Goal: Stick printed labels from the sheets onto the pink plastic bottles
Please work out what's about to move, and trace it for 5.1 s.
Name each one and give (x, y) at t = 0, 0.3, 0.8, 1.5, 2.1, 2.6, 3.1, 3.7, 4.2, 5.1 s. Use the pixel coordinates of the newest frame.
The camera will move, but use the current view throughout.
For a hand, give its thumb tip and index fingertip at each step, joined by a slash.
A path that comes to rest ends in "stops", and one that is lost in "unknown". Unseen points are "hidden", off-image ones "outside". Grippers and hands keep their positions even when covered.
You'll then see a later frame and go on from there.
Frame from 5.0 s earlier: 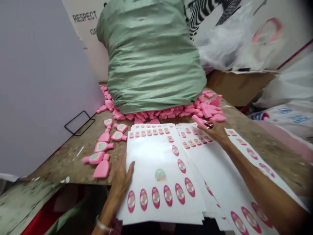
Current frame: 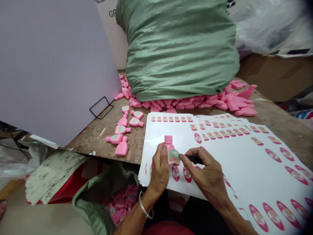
pink plastic bottle: (171, 153) (169, 151) (173, 154) (174, 155) (174, 155) (174, 155) (174, 155) (172, 154) (173, 153) (131, 138)
small black blade tool: (194, 159) (193, 157) (187, 156) (191, 159) (191, 158) (190, 158) (189, 157) (186, 156) (192, 159) (183, 126)
pale green sticker label: (174, 156) (173, 154) (174, 157) (175, 157) (175, 157) (175, 156) (175, 156) (173, 154) (176, 155) (133, 137)
left hand: (164, 149)/(167, 145) (164, 143)/(169, 146) unknown
right hand: (182, 155)/(188, 158) (183, 154)/(188, 156) (175, 157)/(180, 161) (177, 156)/(182, 163) (177, 155)/(181, 162) (176, 155)/(181, 162) (175, 155)/(181, 162) (178, 156)/(181, 159) (186, 154)/(193, 144) (176, 125)/(177, 129)

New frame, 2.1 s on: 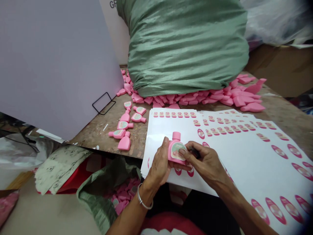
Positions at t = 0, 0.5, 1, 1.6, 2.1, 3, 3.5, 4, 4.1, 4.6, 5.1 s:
pink plastic bottle: (177, 149) (177, 150) (176, 150) (174, 148) (176, 148) (134, 133) (130, 128) (141, 129) stops
pink plastic bottle: hidden hidden hidden hidden hidden hidden hidden (154, 119) (156, 134) (157, 140) (162, 142)
small black blade tool: (194, 153) (193, 152) (192, 151) (189, 151) (195, 154) (186, 121) (177, 121) (166, 121) (214, 137) (264, 151) (303, 149)
white sheet of printed labels: (177, 148) (177, 148) (177, 148) (177, 148) (177, 148) (177, 148) (177, 148) (177, 148) (177, 148) (214, 140) (247, 144)
pale green sticker label: (178, 151) (178, 151) (178, 151) (176, 149) (178, 149) (135, 132) hidden hidden hidden hidden hidden
left hand: (169, 137)/(183, 146) (168, 137)/(183, 146) (168, 137)/(183, 147) (179, 153)/(181, 146) (180, 152)/(181, 146) (136, 131)/(134, 127) (130, 128)/(129, 119) (156, 115)/(156, 115) (159, 128)/(159, 128) (162, 136)/(160, 137) (167, 137)/(165, 139)
right hand: (179, 149)/(184, 156) (179, 149)/(183, 156) (178, 149)/(183, 156) (181, 151)/(183, 154) (189, 149)/(196, 139) (179, 120)/(180, 124) (151, 105)/(156, 105) (158, 120)/(160, 121) (198, 138)/(206, 135) (242, 145)/(249, 157) (270, 142)/(273, 146)

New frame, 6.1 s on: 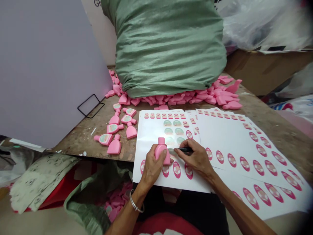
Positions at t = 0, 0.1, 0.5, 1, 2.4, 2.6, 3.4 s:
pink plastic bottle: (162, 153) (162, 153) (163, 153) (162, 153) (139, 145) (119, 136) (122, 134)
small black blade tool: (185, 150) (189, 149) (186, 149) (181, 149) (184, 118) (169, 104) (183, 137)
pale green sticker label: (172, 152) (175, 152) (168, 153) (163, 153) (142, 146) (137, 143) (121, 133)
left hand: (168, 148)/(166, 147) (166, 147)/(166, 147) (154, 140)/(168, 145) (153, 140)/(166, 144) (147, 146)/(144, 140) (130, 136)/(115, 124) (170, 138)/(175, 138)
right hand: (177, 148)/(183, 150) (180, 146)/(186, 148) (174, 148)/(174, 146) (169, 147)/(172, 150) (174, 119)/(176, 117) (167, 106)/(169, 105) (173, 142)/(176, 141)

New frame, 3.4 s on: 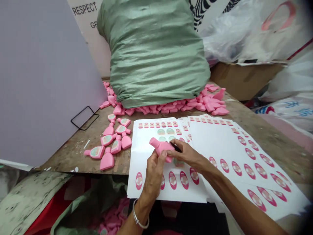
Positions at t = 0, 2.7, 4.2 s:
pink plastic bottle: (163, 149) (170, 167) (121, 138)
small black blade tool: (176, 147) (187, 165) (166, 111)
pale green sticker label: hidden (171, 169) (120, 137)
left hand: (162, 149)/(168, 148) (167, 161)/(170, 158) (146, 158)/(148, 152)
right hand: (166, 152)/(169, 150) (174, 164)/(176, 165) (169, 112)/(168, 110)

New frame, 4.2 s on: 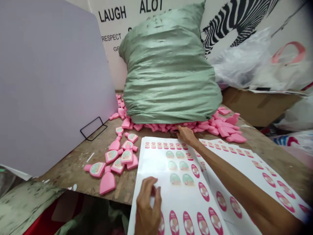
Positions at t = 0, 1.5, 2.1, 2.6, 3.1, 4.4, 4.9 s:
small black blade tool: (176, 131) (191, 180) stops
left hand: (154, 187)/(157, 180) (176, 178)/(175, 179) (175, 178)/(175, 179) (176, 178)/(174, 178) (175, 179)/(174, 181) stops
right hand: (179, 133)/(178, 130) (187, 178)/(189, 182) stops

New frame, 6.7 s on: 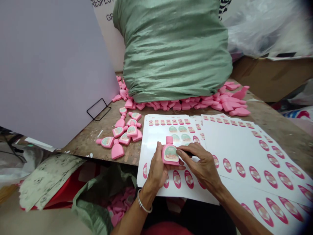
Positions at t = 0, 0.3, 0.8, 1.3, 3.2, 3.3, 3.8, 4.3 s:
small black blade tool: (187, 153) (189, 153) (194, 151) (188, 152) (191, 154) (192, 155) (193, 153) (187, 156)
right hand: (179, 152)/(177, 150) (179, 151)/(177, 151) (182, 148)/(180, 149) (179, 151)/(178, 150) (180, 152)/(182, 156) (180, 152)/(182, 155) (184, 153)/(183, 152) (175, 157)/(182, 163)

